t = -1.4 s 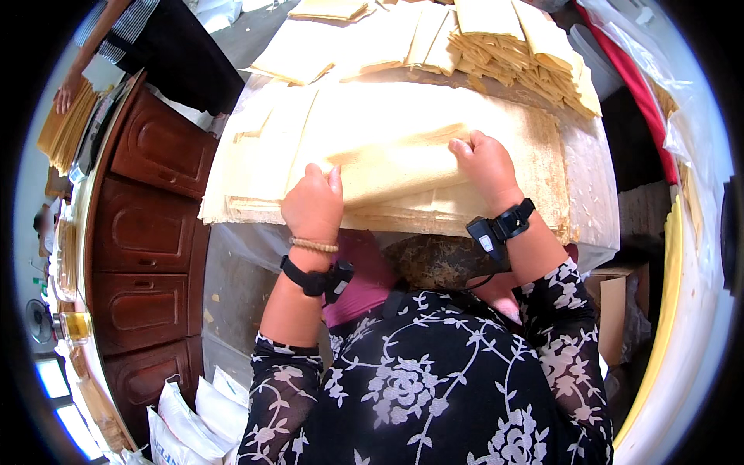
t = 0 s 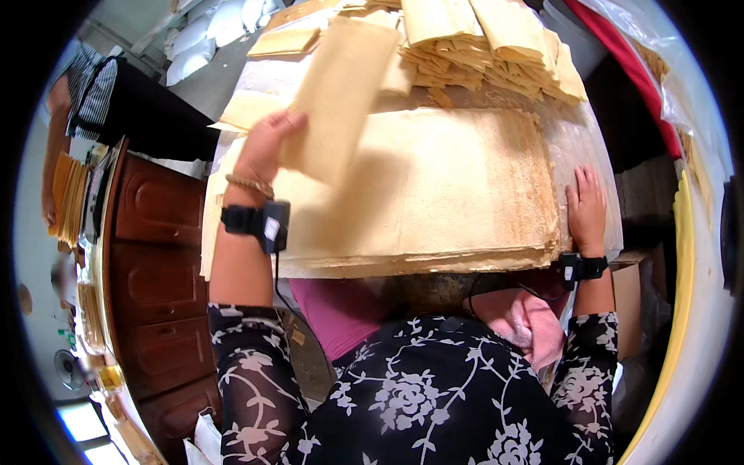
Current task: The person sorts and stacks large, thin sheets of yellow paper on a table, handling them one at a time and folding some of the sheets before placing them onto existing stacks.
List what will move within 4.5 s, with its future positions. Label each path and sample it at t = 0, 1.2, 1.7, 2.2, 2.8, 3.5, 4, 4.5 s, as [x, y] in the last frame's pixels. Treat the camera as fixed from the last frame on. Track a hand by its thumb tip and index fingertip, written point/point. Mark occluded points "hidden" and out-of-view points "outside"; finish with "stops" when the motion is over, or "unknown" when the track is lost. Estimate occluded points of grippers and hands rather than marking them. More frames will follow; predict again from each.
folded yellow paper sheet: [338, 99] [334, 63] stops
large thin yellow paper sheet: [413, 186] [441, 175] [439, 176] [429, 155] [287, 172] [269, 191] [189, 185] [161, 175]
left hand: [303, 113]/[310, 114] [481, 235]/[497, 212] [471, 196]/[466, 194] [462, 184]/[456, 178] [228, 221]/[241, 219] [317, 246]/[274, 214] [155, 216]/[152, 208] [51, 222]/[51, 201]
right hand: [568, 182]/[576, 163] [562, 178]/[562, 167] [564, 179]/[564, 171] [446, 193]/[452, 187] [377, 186]/[382, 177] [317, 179]/[321, 186] [322, 219]/[315, 188] [339, 181]/[330, 171]

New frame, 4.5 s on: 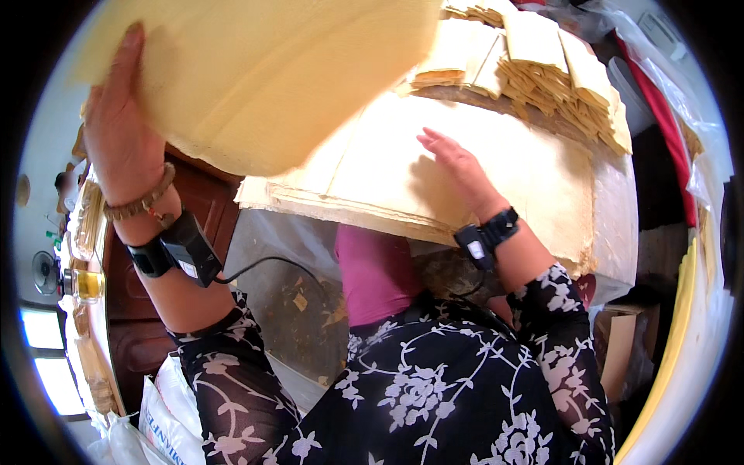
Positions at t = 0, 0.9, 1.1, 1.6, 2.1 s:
large thin yellow paper sheet: [267, 70] [447, 179] [446, 186] [430, 182] [433, 177]
left hand: [137, 39]/[143, 25] [404, 247]/[429, 219] [407, 247]/[422, 231] [393, 187]/[389, 182] [396, 214]/[407, 182]
right hand: [437, 146]/[421, 138] [498, 228]/[476, 227] [487, 255]/[463, 251] [455, 225]/[451, 202] [482, 213]/[475, 183]

